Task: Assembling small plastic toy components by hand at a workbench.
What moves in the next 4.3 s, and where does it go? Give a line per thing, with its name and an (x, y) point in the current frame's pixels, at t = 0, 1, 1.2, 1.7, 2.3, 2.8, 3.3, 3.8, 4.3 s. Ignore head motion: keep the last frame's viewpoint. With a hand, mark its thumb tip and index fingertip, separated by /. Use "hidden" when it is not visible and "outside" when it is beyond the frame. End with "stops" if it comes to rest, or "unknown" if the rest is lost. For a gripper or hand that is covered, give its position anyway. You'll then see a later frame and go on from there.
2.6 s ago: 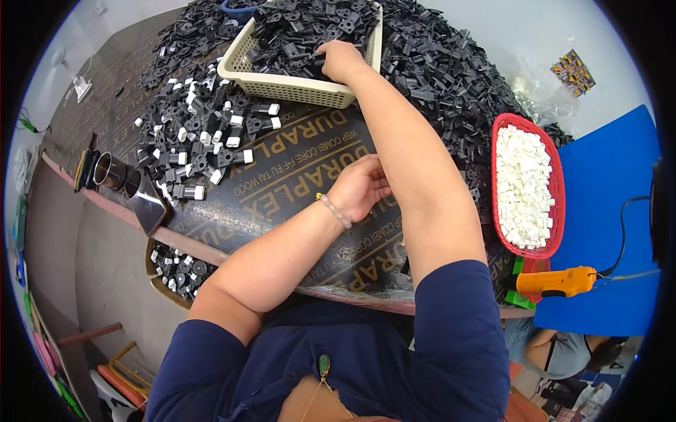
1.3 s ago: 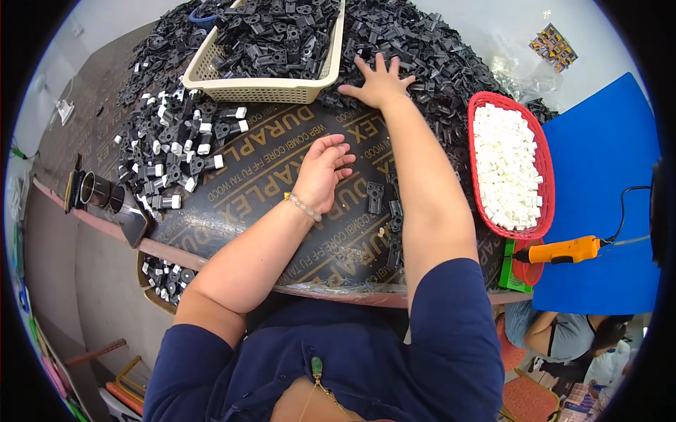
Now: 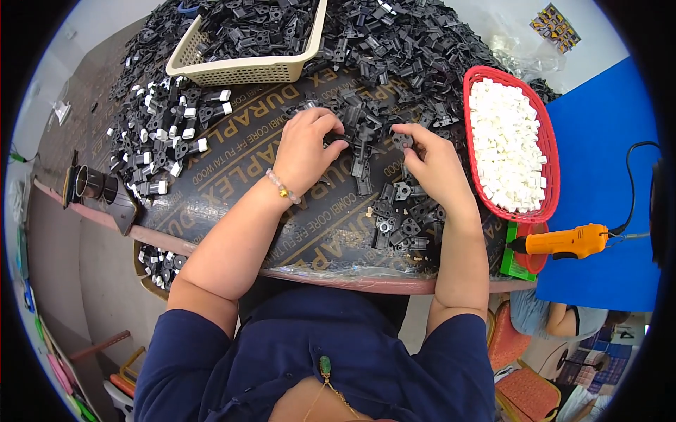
black plastic housing half: (334, 137) (362, 136) (357, 135) (365, 145) (370, 151) (353, 123) (337, 125) (360, 139) (269, 157)
black plastic half with holes: (402, 140) (383, 146) (392, 133) (374, 140) (375, 148) (353, 120) (335, 124) (362, 137) (269, 156)
white plastic cap: hidden hidden hidden hidden hidden hidden (368, 142) (361, 166) (267, 189)
left hand: (339, 143)/(336, 131) (361, 147)/(366, 120) (350, 136)/(356, 120) (354, 144)/(368, 135) (363, 160)/(365, 153) (351, 143)/(354, 127) (351, 137)/(342, 109) (357, 153)/(358, 113) (332, 138)/(332, 101)
right hand: (405, 153)/(397, 130) (374, 159)/(382, 133) (378, 151)/(390, 121) (362, 155)/(379, 127) (380, 153)/(381, 146) (486, 152)/(494, 148) (369, 148)/(371, 130) (355, 178)/(370, 114) (256, 212)/(258, 139)

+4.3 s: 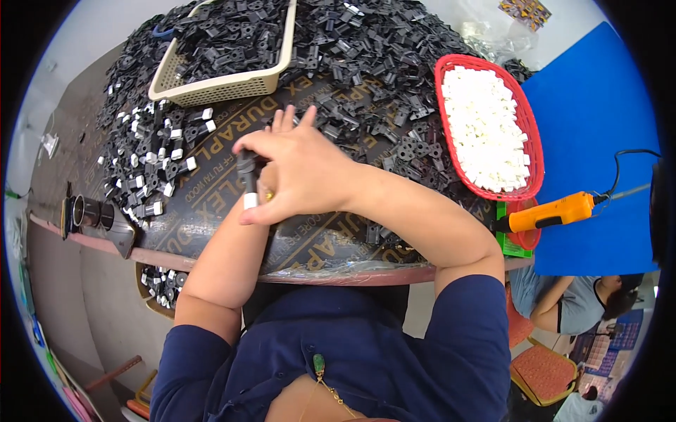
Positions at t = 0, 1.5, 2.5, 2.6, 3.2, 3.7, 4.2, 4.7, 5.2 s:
black plastic housing half: (247, 170) (178, 163) stops
black plastic half with holes: (247, 169) (178, 163) stops
white plastic cap: (250, 200) (194, 157) stops
black plastic housing half: hidden (328, 135) (340, 151) (340, 151) (347, 146) (350, 153) (322, 128) (317, 132) (331, 134)
black plastic half with holes: hidden (392, 151) (348, 137) (347, 137) (353, 139) (354, 148) (321, 125) (315, 131) (330, 132)
white plastic cap: hidden hidden hidden hidden hidden hidden hidden (353, 143) (350, 159)
left hand: (306, 143)/(301, 107) (308, 136)/(310, 122) (332, 148)/(330, 138) (331, 149)/(330, 139) (345, 159)/(347, 138) (346, 163)/(344, 157) (327, 144)/(323, 121) (332, 145)/(317, 113) (336, 152)/(330, 115)
right hand: (241, 223)/(234, 154) (399, 156)/(399, 139) (354, 157)/(354, 126) (352, 157)/(353, 126) (359, 149)/(361, 126) (365, 148)/(367, 139) (466, 145)/(471, 143) (357, 143)/(356, 134) (341, 168)/(343, 130)

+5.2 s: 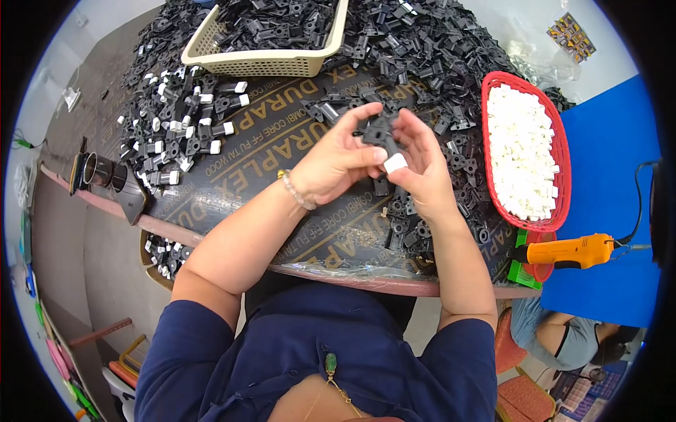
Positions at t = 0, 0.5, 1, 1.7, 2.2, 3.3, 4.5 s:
black plastic housing half: (380, 133) (297, 138) hidden hidden hidden hidden hidden
black plastic half with holes: (380, 131) (297, 136) hidden hidden hidden hidden hidden
white plastic cap: (395, 162) (305, 162) hidden hidden hidden hidden hidden
black plastic housing half: hidden hidden hidden (374, 133) (378, 142) (386, 156) (364, 127)
black plastic half with holes: hidden hidden hidden hidden (391, 138) (396, 152) (362, 126)
left hand: (384, 153)/(381, 113) (360, 169)/(370, 149) (363, 147)/(370, 134) (364, 145)/(373, 122) (370, 142)/(378, 120) (382, 167)/(382, 156) (375, 143)/(363, 112)
right hand: (386, 170)/(392, 132) (305, 173)/(294, 116) (400, 81)/(405, 54) (415, 185)/(419, 171) (392, 167)/(402, 155) (398, 161)/(404, 154) (389, 148)/(394, 141)

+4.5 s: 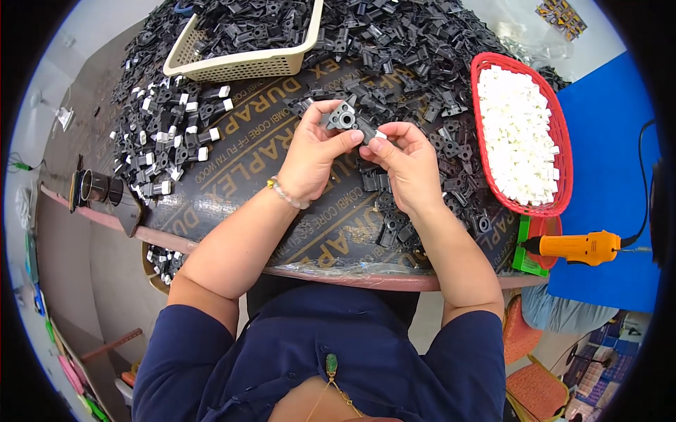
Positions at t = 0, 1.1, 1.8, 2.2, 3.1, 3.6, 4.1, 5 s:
black plastic housing half: (346, 119) (173, 131) hidden hidden hidden hidden hidden hidden
black plastic half with holes: (344, 118) (173, 131) hidden hidden hidden hidden hidden hidden
white plastic cap: (379, 136) (181, 148) hidden hidden hidden hidden hidden hidden
black plastic housing half: hidden hidden (371, 122) (357, 121) (365, 161) (345, 128) (361, 141) (373, 144)
black plastic half with holes: hidden hidden hidden (428, 142) (418, 138) (411, 135) (397, 139) (383, 139)
left hand: (358, 135)/(345, 104) (348, 148)/(352, 111) (356, 143)/(360, 121) (337, 117)/(351, 114) (359, 136)/(370, 142) (346, 131)/(350, 111) (354, 140)/(367, 125) (367, 161)/(377, 137)
right hand: (374, 138)/(379, 131) (190, 168)/(172, 99) (456, 132)/(457, 119) (422, 145)/(433, 129) (381, 168)/(372, 142) (402, 145)/(408, 119) (382, 150)/(394, 125) (381, 153)/(389, 123)

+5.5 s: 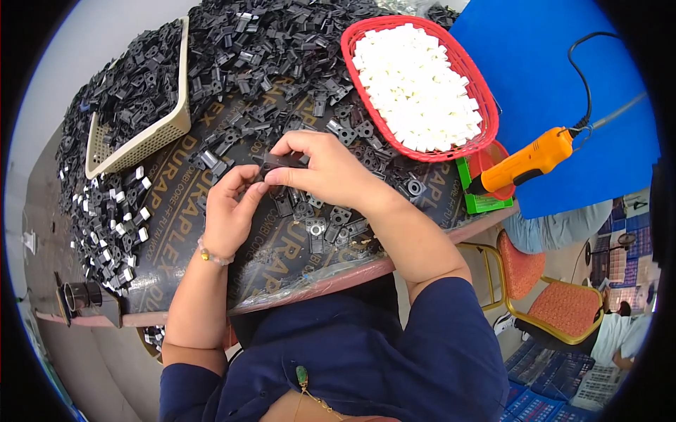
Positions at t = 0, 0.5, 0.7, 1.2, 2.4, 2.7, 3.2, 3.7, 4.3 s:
black plastic housing half: (269, 169) (241, 173) (238, 165) (238, 158) (243, 161) (248, 158) (279, 166) (63, 247) hidden
black plastic half with holes: (277, 162) (238, 171) (236, 164) (235, 156) (241, 161) (247, 157) (279, 166) (63, 247) hidden
white plastic cap: hidden hidden hidden hidden (276, 170) (276, 174) (288, 190) (72, 265) hidden
left hand: (263, 185)/(262, 173) (254, 183)/(251, 161) (251, 177)/(239, 145) (242, 168)/(236, 143) (257, 168)/(241, 141) (261, 170)/(247, 139) (237, 157)/(257, 140) (220, 155)/(244, 143) (229, 171)/(221, 149)
right hand: (274, 173)/(279, 153) (434, 100)/(444, 97) (434, 104)/(438, 101) (434, 111)/(433, 106) (273, 171)/(273, 161) (276, 175)/(273, 163) (267, 207)/(267, 144) (101, 256)/(69, 190) (315, 124)/(316, 113)

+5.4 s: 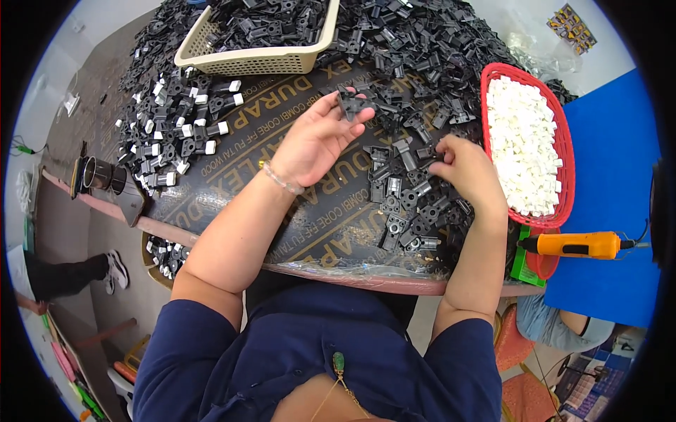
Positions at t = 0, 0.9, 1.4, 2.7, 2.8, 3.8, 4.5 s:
black plastic housing half: (352, 104) (376, 135) (377, 141) (367, 108) (363, 107) (357, 127) (386, 141)
black plastic half with holes: (434, 164) (391, 128) (382, 132) (367, 107) (363, 105) (356, 126) (387, 139)
white plastic cap: hidden hidden hidden hidden hidden (390, 140) (387, 169)
left hand: (350, 116)/(355, 94) (374, 132)/(381, 114) (367, 132)/(385, 126) (364, 127)/(360, 123) (364, 127)/(361, 120) (377, 143)/(356, 109) (357, 113)/(372, 126)
right hand: (439, 167)/(445, 150) (393, 168)/(391, 144) (387, 163)/(392, 115) (525, 172)/(523, 158) (523, 173)/(522, 162) (387, 144)/(389, 132) (363, 181)/(382, 112)

